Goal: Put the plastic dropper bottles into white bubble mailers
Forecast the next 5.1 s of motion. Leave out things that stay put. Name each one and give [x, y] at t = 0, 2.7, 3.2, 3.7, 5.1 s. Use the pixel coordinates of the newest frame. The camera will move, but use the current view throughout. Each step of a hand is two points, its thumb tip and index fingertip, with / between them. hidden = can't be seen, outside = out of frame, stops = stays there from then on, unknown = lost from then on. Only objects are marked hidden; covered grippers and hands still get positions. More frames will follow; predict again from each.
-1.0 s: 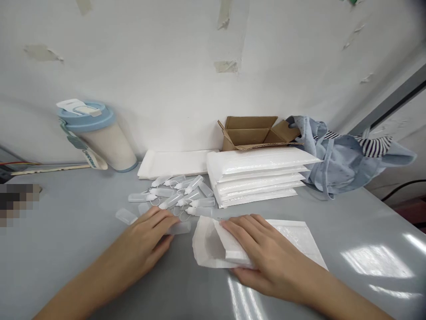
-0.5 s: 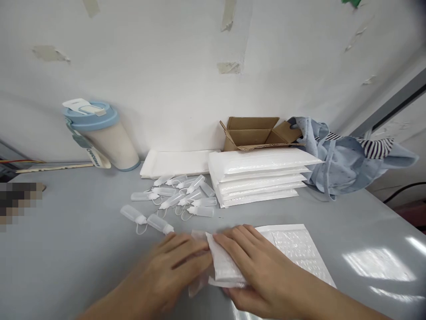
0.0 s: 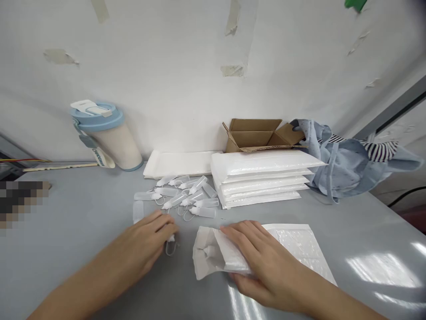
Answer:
clear plastic dropper bottle: [138, 212] [165, 221] [201, 252] hidden hidden
left hand: [162, 232]/[176, 236] [159, 221]/[158, 201] [197, 260]/[198, 252] [195, 248]/[196, 257] unknown
right hand: [234, 269]/[218, 236] [245, 264]/[235, 223] [235, 263]/[227, 224] [228, 252]/[231, 239] [248, 239]/[231, 249]

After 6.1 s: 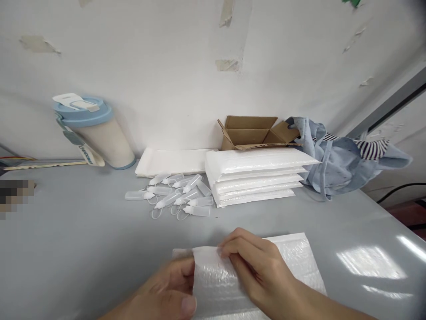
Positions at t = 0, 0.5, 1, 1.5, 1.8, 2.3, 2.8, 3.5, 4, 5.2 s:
white bubble mailer: [252, 277] [263, 248] [275, 247] [294, 247] [278, 232] [278, 231] [277, 231] [273, 222] stops
white bubble mailer: [173, 162] [173, 162] [173, 162] [173, 162] [173, 162] [173, 162] [173, 162] [192, 160] [186, 159] [218, 278]
left hand: [203, 304]/[227, 287] [187, 236]/[194, 228] [201, 267]/[218, 250] unknown
right hand: [236, 250]/[219, 259] [228, 259]/[225, 260] [229, 262]/[217, 253] [248, 271]/[227, 257] [242, 250]/[242, 249] [251, 248]/[245, 248] [236, 249]/[240, 254] [235, 250]/[239, 253] [235, 248]/[238, 252] [241, 277]/[236, 227]

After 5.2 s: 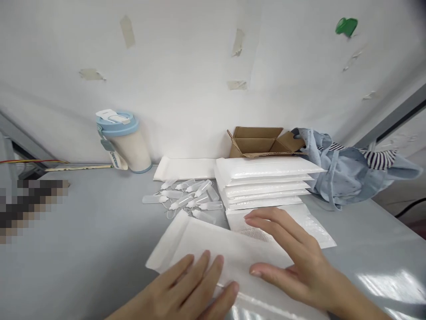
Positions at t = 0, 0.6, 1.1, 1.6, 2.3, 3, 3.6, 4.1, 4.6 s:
white bubble mailer: [233, 267] [247, 251] [247, 254] [254, 260] [270, 243] [267, 266] [272, 261] [273, 257] [269, 256]
clear plastic dropper bottle: [204, 216] [204, 216] [204, 216] [204, 216] [200, 213] [217, 263] hidden hidden hidden
clear plastic dropper bottle: [211, 205] [211, 205] [211, 205] [211, 205] [211, 205] [211, 205] [211, 205] [200, 211] [194, 230]
left hand: [216, 309]/[235, 287] [189, 222]/[183, 213] [207, 249]/[214, 245] [207, 238]/[205, 264] [188, 220]/[184, 231] [211, 264]/[218, 270] [187, 220]/[199, 211] [184, 215]/[189, 208] [173, 223]/[172, 229]
right hand: [252, 269]/[247, 226] [243, 293]/[224, 234] [240, 286]/[221, 232] [241, 285]/[221, 233] [253, 254]/[235, 222] [236, 286]/[219, 250] [242, 277]/[222, 239] [248, 272]/[228, 237] [245, 270]/[228, 234]

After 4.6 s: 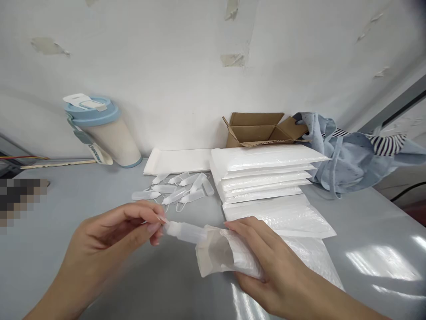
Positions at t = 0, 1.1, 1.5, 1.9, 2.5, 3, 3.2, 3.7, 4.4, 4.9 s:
white bubble mailer: [270, 260] [271, 266] [268, 263] [269, 250] [272, 246] [273, 247] [271, 251] [268, 270] [268, 274] [267, 277]
clear plastic dropper bottle: [184, 232] [212, 261] [212, 260] hidden hidden hidden hidden hidden hidden hidden
clear plastic dropper bottle: [192, 196] [192, 196] [192, 196] [192, 210] [190, 232] [201, 238] [202, 241] [212, 267] hidden hidden
left hand: [159, 225]/[159, 232] [194, 259]/[199, 269] [178, 219]/[185, 208] [177, 217]/[179, 221] [175, 227]/[180, 234] [191, 234]/[190, 239] [190, 234]/[188, 241] [208, 263]/[200, 262] [206, 276]/[213, 303] [208, 291]/[233, 300]
right hand: [242, 267]/[223, 232] [244, 277]/[216, 240] [249, 281]/[220, 233] [249, 264]/[224, 224] [250, 259]/[226, 220] [247, 260]/[224, 224] [247, 264]/[222, 224] [245, 286]/[214, 248] [244, 293]/[210, 250] [246, 297]/[209, 247]

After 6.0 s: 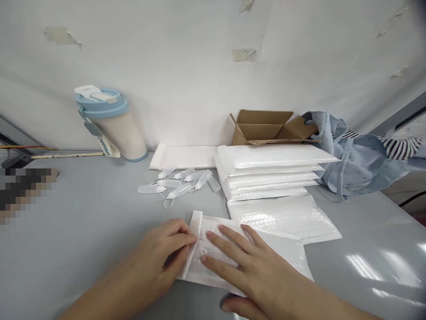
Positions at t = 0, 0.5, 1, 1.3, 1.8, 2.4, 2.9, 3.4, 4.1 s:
white bubble mailer: [248, 258] [245, 251] [290, 243] [301, 228] [301, 227] [287, 220] stops
left hand: [191, 243]/[200, 254] [172, 258]/[208, 235] [222, 228]/[224, 230] [243, 211]/[241, 231] [247, 215]/[242, 230] [230, 205]/[231, 207] [202, 163]/[200, 158] stops
right hand: [224, 310]/[200, 261] [246, 283]/[220, 252] unknown

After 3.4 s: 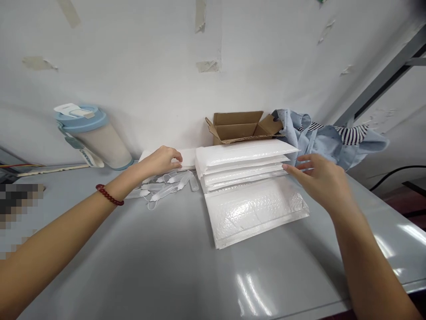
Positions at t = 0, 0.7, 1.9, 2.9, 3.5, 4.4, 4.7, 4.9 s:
white bubble mailer: [176, 159] [167, 154] [171, 226] [211, 253] [218, 246] [221, 248] stops
clear plastic dropper bottle: [164, 192] [164, 192] [164, 192] [164, 192] [164, 192] [184, 246] [191, 248] [190, 247]
left hand: [182, 166]/[182, 161] [183, 167]/[183, 159] [128, 236]/[155, 217] [178, 242]/[189, 226] [166, 211]/[163, 222] [171, 241]/[175, 246] [169, 206]/[177, 196] [174, 210]/[183, 196]
right hand: [285, 165]/[295, 163] [281, 165]/[287, 161] [232, 209]/[225, 205] [199, 299]/[190, 237] [218, 258]/[201, 226] [212, 266]/[201, 227] [217, 264]/[201, 229] [219, 264]/[202, 228]

